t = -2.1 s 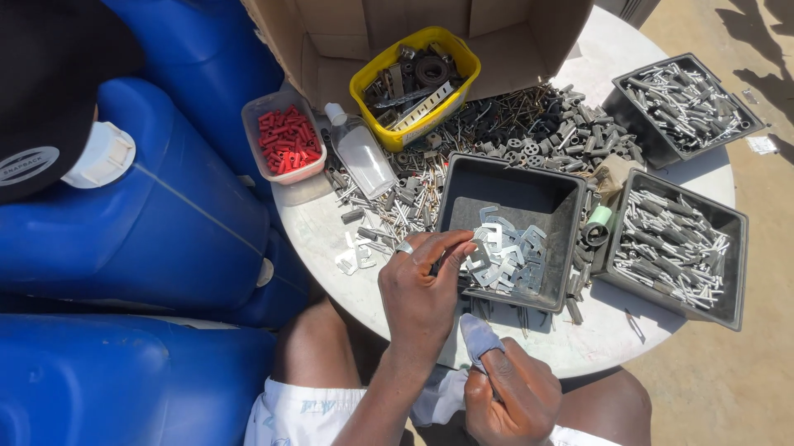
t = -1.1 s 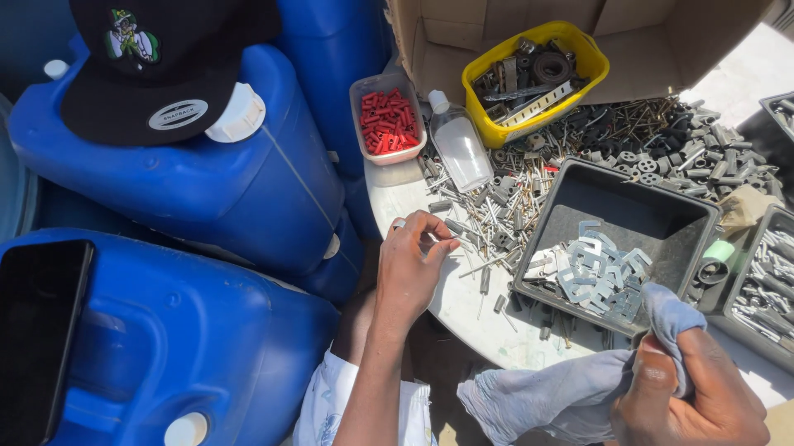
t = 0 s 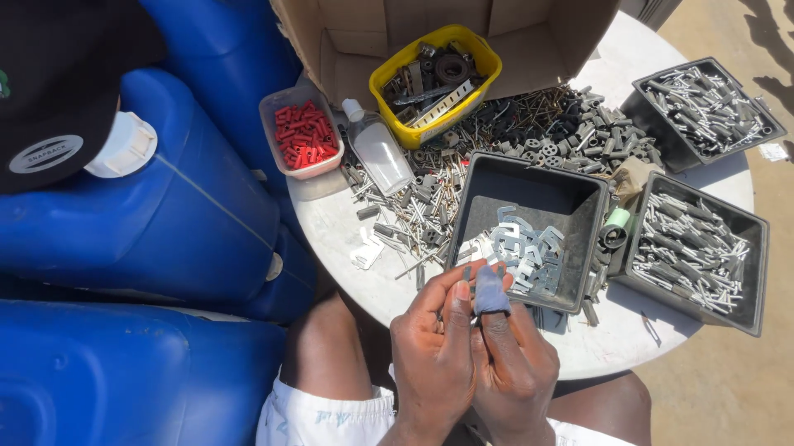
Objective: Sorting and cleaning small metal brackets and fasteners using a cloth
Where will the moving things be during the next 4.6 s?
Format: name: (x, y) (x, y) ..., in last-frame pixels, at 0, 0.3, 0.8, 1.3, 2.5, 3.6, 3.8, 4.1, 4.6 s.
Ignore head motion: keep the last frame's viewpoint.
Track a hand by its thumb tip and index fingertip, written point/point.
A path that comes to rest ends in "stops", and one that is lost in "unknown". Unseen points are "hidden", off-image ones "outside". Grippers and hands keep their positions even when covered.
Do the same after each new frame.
blue-grey cloth: (490, 295) (475, 308) (486, 314) (492, 306) (470, 314) (487, 313) (486, 305) (492, 299) (493, 294)
flat notched metal bracket: (478, 271) (468, 280) (467, 285) (469, 285) (458, 283) (488, 287) (494, 287) (494, 279) (498, 277)
left hand: (463, 287)/(477, 267) (452, 285)/(473, 269) (449, 288)/(469, 276) (448, 290)/(472, 274) (441, 283)/(460, 271) (485, 290)/(503, 265) (485, 296)/(504, 267) (486, 297)/(502, 267) (485, 299)/(495, 266)
right hand: (483, 318)/(481, 294) (476, 334)/(467, 315) (489, 336)/(477, 326) (495, 331)/(484, 298) (472, 338)/(459, 328) (490, 341)/(480, 327) (490, 325)/(480, 312) (495, 326)/(483, 310) (490, 322)/(482, 296)

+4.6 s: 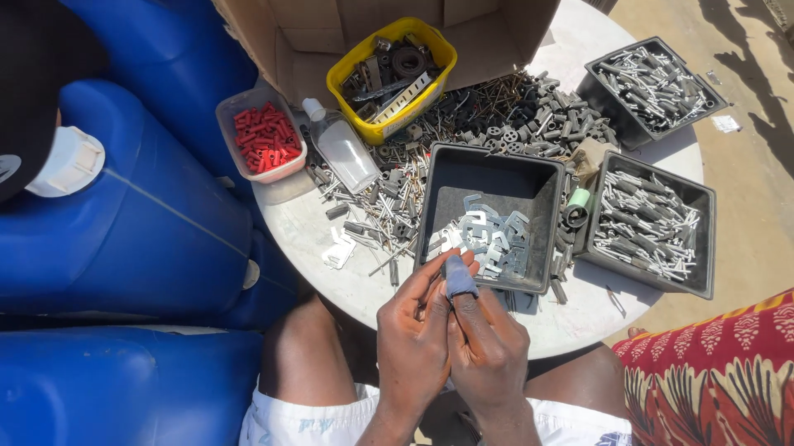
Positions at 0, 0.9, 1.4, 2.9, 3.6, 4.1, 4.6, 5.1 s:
blue-grey cloth: (459, 279) (469, 326) (457, 301) (461, 284) (472, 278) (460, 289) (471, 323) (469, 318)
left hand: (449, 283)/(457, 251) (449, 283)/(444, 258) (436, 278)/(460, 256) (444, 288)/(457, 262) (448, 281)/(458, 256) (443, 274)/(458, 255) (451, 274)/(464, 259) (448, 255)/(466, 240)
right hand: (459, 305)/(449, 281) (483, 306)/(484, 289) (454, 318)/(451, 283) (462, 306)/(453, 284) (475, 298)/(463, 286) (462, 312)/(452, 303) (487, 300)/(484, 269) (483, 306)/(473, 295)

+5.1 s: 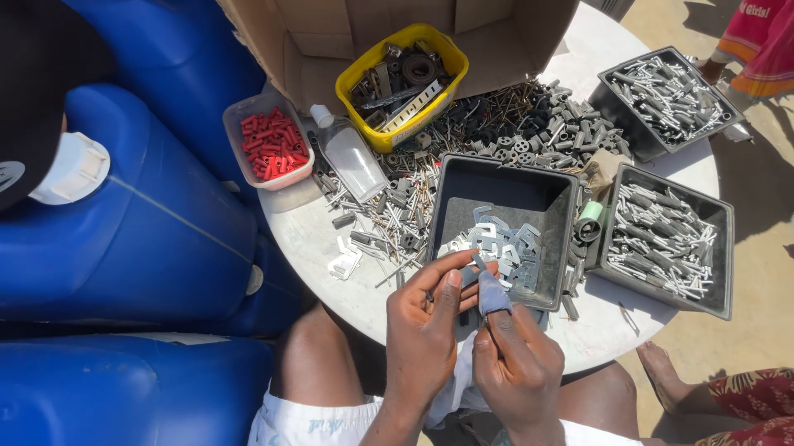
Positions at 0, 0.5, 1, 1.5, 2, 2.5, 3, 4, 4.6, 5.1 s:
blue-grey cloth: (478, 334) (466, 359) (460, 334) (454, 314) (491, 380) (558, 377) (557, 371) (596, 338) (467, 296) (478, 283)
flat notched metal bracket: (471, 271) (466, 279) (476, 276) (467, 281) (447, 277) hidden hidden hidden hidden hidden
flat notched metal bracket: (344, 264) (344, 264) (344, 264) (344, 264) (344, 264) (344, 264) (345, 260) (408, 242) (474, 266) (460, 274)
left hand: (459, 271)/(477, 255) (452, 276)/(474, 271) (454, 285)/(479, 264) (444, 280)/(474, 271) (431, 268)/(431, 261) (480, 236)/(486, 216) (357, 270)/(332, 262) (405, 252)/(404, 230) (453, 284)/(469, 259) (453, 290)/(465, 262)
right hand: (493, 322)/(483, 310) (491, 319)/(478, 319) (471, 333)/(464, 315) (462, 330)/(451, 325) (546, 335)/(531, 301) (643, 328)/(650, 298) (624, 328)/(636, 300) (678, 283)/(707, 229) (462, 321)/(457, 302) (478, 302)/(467, 291)

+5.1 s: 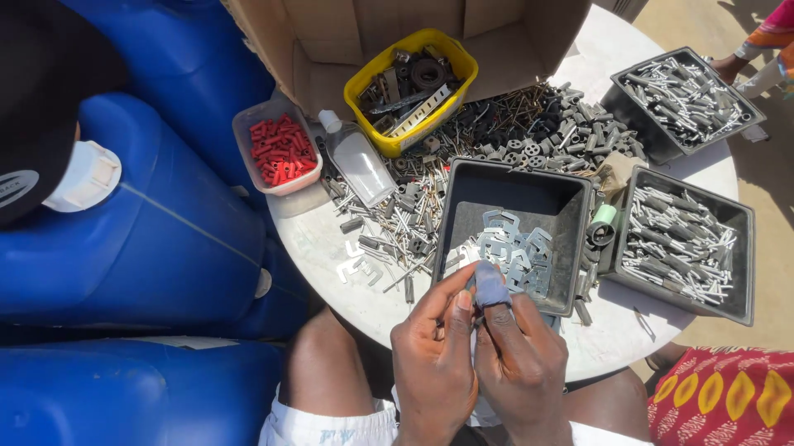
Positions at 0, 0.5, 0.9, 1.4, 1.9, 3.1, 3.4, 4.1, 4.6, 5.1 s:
blue-grey cloth: (490, 287) (469, 300) (471, 299) (485, 297) (480, 300) (493, 344) (481, 316) (474, 357) (510, 350) (513, 365)
flat notched metal bracket: (473, 280) (478, 276) (480, 276) (473, 289) (459, 291) (471, 287) (495, 286) (473, 288) (484, 301) (504, 294)
left hand: (466, 296)/(477, 267) (453, 297)/(470, 269) (452, 301)/(469, 272) (457, 309)/(469, 280) (446, 301)/(454, 272) (452, 296)/(460, 269) (468, 307)/(481, 268) (457, 295)/(462, 271) (500, 303)/(494, 289) (501, 313)/(496, 270)
right hand: (491, 307)/(480, 296) (462, 325)/(459, 319) (463, 328)/(459, 306) (475, 324)/(473, 340) (488, 324)/(474, 324) (518, 348)/(505, 345) (484, 339)/(474, 325) (498, 359)/(493, 373) (507, 327)/(516, 309) (525, 343)/(536, 310)

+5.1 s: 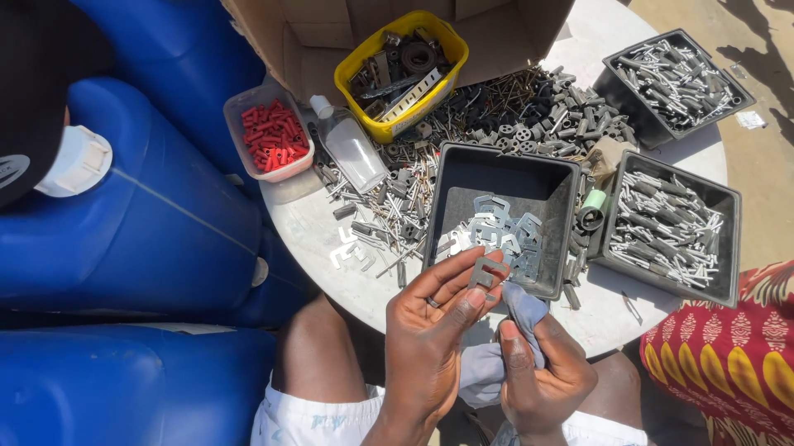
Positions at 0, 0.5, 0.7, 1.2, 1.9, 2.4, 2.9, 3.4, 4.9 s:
blue-grey cloth: (499, 344) (488, 287) (484, 291) (492, 279) (481, 278) (479, 278) (482, 310) (460, 289) (549, 358)
flat notched metal bracket: (488, 273) (477, 264) (474, 267) (475, 279) (466, 270) (462, 268) (468, 272) (462, 256) hidden
left hand: (484, 291)/(481, 251) (468, 293)/(470, 250) (465, 294)/(469, 252) (470, 291)/(475, 257) (464, 285)/(463, 254) (461, 282)/(457, 253) (459, 284)/(455, 257) (445, 280)/(452, 243) (474, 252)/(506, 220)
right hand: (510, 322)/(522, 291) (481, 313)/(478, 292) (483, 314)/(479, 292) (483, 306)/(481, 292) (477, 302)/(471, 298) (478, 302)/(469, 292) (492, 311)/(490, 289) (464, 308)/(456, 315) (614, 306)/(613, 267)

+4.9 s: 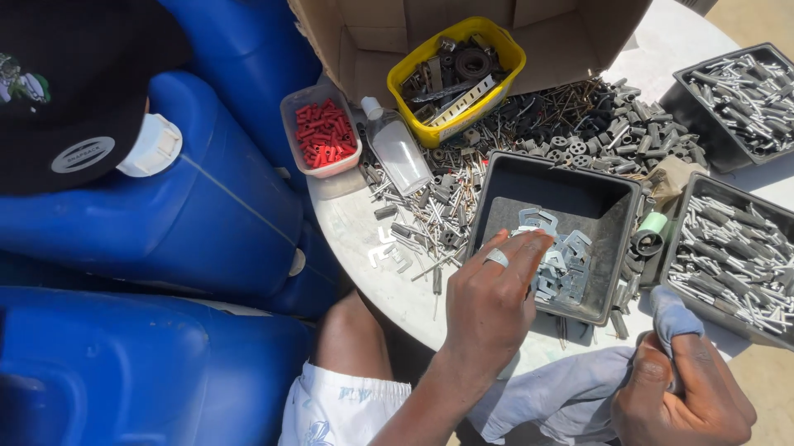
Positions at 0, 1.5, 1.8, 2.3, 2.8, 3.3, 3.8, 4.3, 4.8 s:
blue-grey cloth: (583, 384) (565, 374) (534, 361) (534, 301) (525, 297) (502, 307) (474, 337) (485, 309) (500, 294)
flat notched metal bracket: (399, 259) (396, 243) (446, 255) (527, 283) (514, 278) (518, 280) (486, 284) (489, 275) (494, 271)
left hand: (510, 264)/(548, 234) (404, 250)/(400, 238) (438, 252)/(449, 250) (508, 293)/(526, 277) (499, 294)/(515, 275) (479, 290)/(516, 273) (466, 280)/(482, 272) (472, 279)/(493, 263) (476, 282)/(493, 269)
right hand: (662, 337)/(664, 295) (627, 336)/(622, 299) (564, 341)/(570, 320) (530, 324)/(523, 308) (519, 321)/(511, 305) (502, 332)/(492, 313) (497, 348)/(480, 354) (487, 328)/(476, 340) (503, 319)/(489, 305)

